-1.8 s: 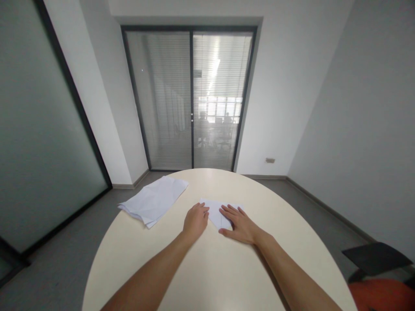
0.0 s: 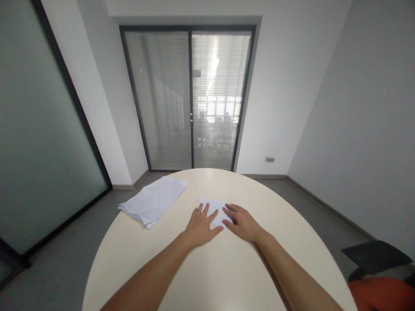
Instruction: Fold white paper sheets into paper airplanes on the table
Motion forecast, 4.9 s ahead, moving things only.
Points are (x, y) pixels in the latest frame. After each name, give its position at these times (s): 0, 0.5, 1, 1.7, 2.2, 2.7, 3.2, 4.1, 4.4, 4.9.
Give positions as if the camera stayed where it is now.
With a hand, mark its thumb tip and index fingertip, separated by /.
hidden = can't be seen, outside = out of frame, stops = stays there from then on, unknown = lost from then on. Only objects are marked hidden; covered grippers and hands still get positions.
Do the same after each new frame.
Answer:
left hand: (222, 228)/(218, 210) (219, 223)/(215, 209) (214, 219)/(209, 208) (222, 232)/(224, 219) (220, 233)/(221, 223) (219, 232)/(221, 223) (219, 231)/(222, 223) (219, 232)/(220, 223) (220, 232)/(220, 223) (219, 230)/(223, 215)
right hand: (224, 221)/(222, 208) (223, 224)/(217, 215) (226, 220)/(220, 213) (228, 217)/(229, 205) (235, 213)/(235, 203) (234, 213)/(232, 205) (235, 211)/(232, 210) (231, 219)/(223, 212) (230, 221)/(222, 214) (228, 216)/(224, 219)

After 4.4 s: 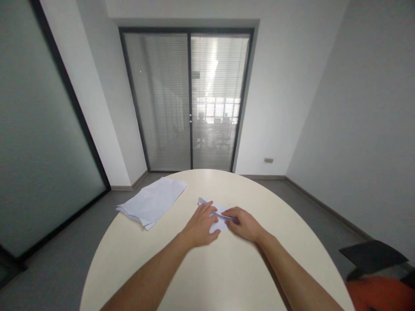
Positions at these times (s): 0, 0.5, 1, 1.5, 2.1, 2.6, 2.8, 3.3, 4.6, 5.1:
folded white paper sheet: (219, 216) (219, 216) (217, 216) (217, 214) (218, 208) (220, 203) (220, 204) (221, 216) (220, 215) (226, 221)
left hand: (219, 233)/(219, 225) (218, 231)/(222, 216) (219, 230)/(216, 211) (218, 226)/(213, 210) (211, 218)/(211, 209) (202, 206)/(203, 203) (202, 203)/(202, 200) (204, 214)/(203, 213) (222, 232)/(222, 225) (222, 246)/(229, 232)
right hand: (228, 222)/(221, 215) (227, 217)/(223, 220) (228, 218)/(220, 216) (225, 225)/(220, 216) (229, 214)/(224, 212) (235, 206)/(234, 200) (237, 202)/(237, 195) (237, 210)/(239, 205) (222, 221)/(221, 209) (235, 214)/(235, 205)

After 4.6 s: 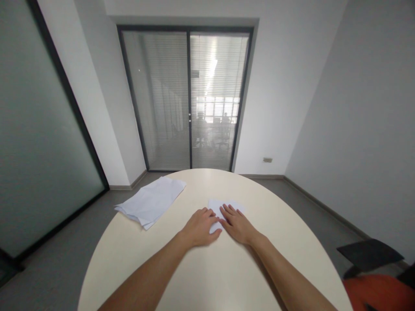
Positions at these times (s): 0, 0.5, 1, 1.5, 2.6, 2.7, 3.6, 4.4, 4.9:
folded white paper sheet: (219, 214) (225, 220) (220, 215) (218, 213) (216, 211) stops
left hand: (221, 231)/(221, 224) (220, 245)/(228, 231) (218, 238)/(224, 225) (217, 228)/(220, 224) (212, 221)/(211, 219) (211, 219)/(210, 219) (210, 217)/(208, 218) (210, 218)/(209, 221) (211, 215)/(206, 218)
right hand: (221, 220)/(220, 208) (233, 213)/(234, 204) (225, 221)/(221, 210) (225, 219)/(220, 214) (222, 226)/(218, 219) (221, 230)/(215, 220) (219, 238)/(211, 233) (219, 233)/(211, 229) (222, 225)/(216, 220)

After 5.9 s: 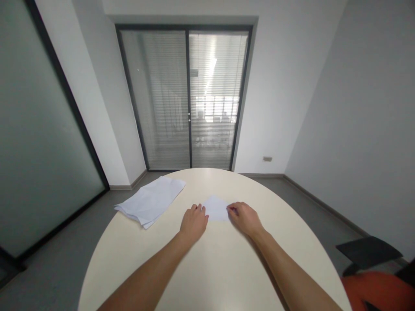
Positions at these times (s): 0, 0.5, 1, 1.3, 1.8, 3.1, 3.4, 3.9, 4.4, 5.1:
left hand: (207, 215)/(205, 211) (210, 216)/(208, 210) (210, 216)/(209, 209) (210, 217)/(208, 209) (212, 218)/(208, 209) (212, 217)/(208, 213) (211, 217)/(208, 215) (200, 212)/(204, 209) (197, 206)/(200, 204) (198, 205)/(203, 201)
right hand: (231, 210)/(228, 209) (234, 209)/(236, 205) (233, 208)/(230, 206) (232, 209)/(230, 209) (220, 220)/(225, 205) (221, 221)/(222, 205) (223, 218)/(218, 210) (231, 215)/(223, 208) (232, 208)/(229, 204) (235, 203)/(232, 199)

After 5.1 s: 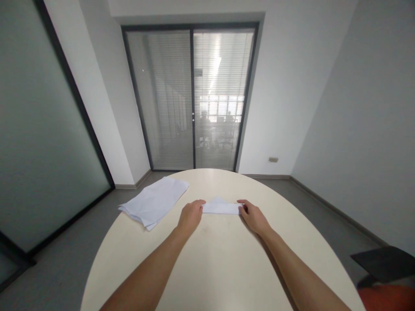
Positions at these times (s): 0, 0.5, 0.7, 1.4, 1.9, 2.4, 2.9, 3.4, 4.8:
left hand: (201, 208)/(206, 204) (200, 208)/(206, 206) (200, 208)/(205, 206) (211, 215)/(217, 211) (222, 229)/(221, 215) (221, 228)/(220, 215) (219, 224)/(215, 211) (215, 226)/(216, 211) (214, 222)/(217, 216)
right hand: (240, 207)/(237, 203) (241, 208)/(236, 205) (239, 209)/(235, 205) (238, 212)/(232, 210) (239, 212)/(232, 209) (221, 224)/(223, 209) (224, 219)/(226, 207) (218, 227)/(216, 211) (227, 220)/(224, 211)

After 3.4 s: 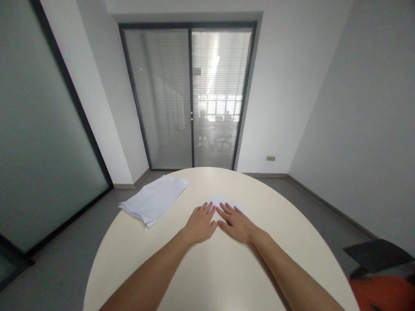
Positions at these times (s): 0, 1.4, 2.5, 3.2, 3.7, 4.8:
left hand: (215, 222)/(216, 207) (214, 217)/(217, 212) (214, 214)/(215, 212) (212, 211)/(214, 211) (210, 207)/(214, 202) (211, 200)/(212, 199)
right hand: (218, 223)/(216, 207) (227, 216)/(223, 207) (225, 211)/(221, 208) (226, 212)/(221, 202) (225, 206)/(243, 185) (219, 219)/(230, 189)

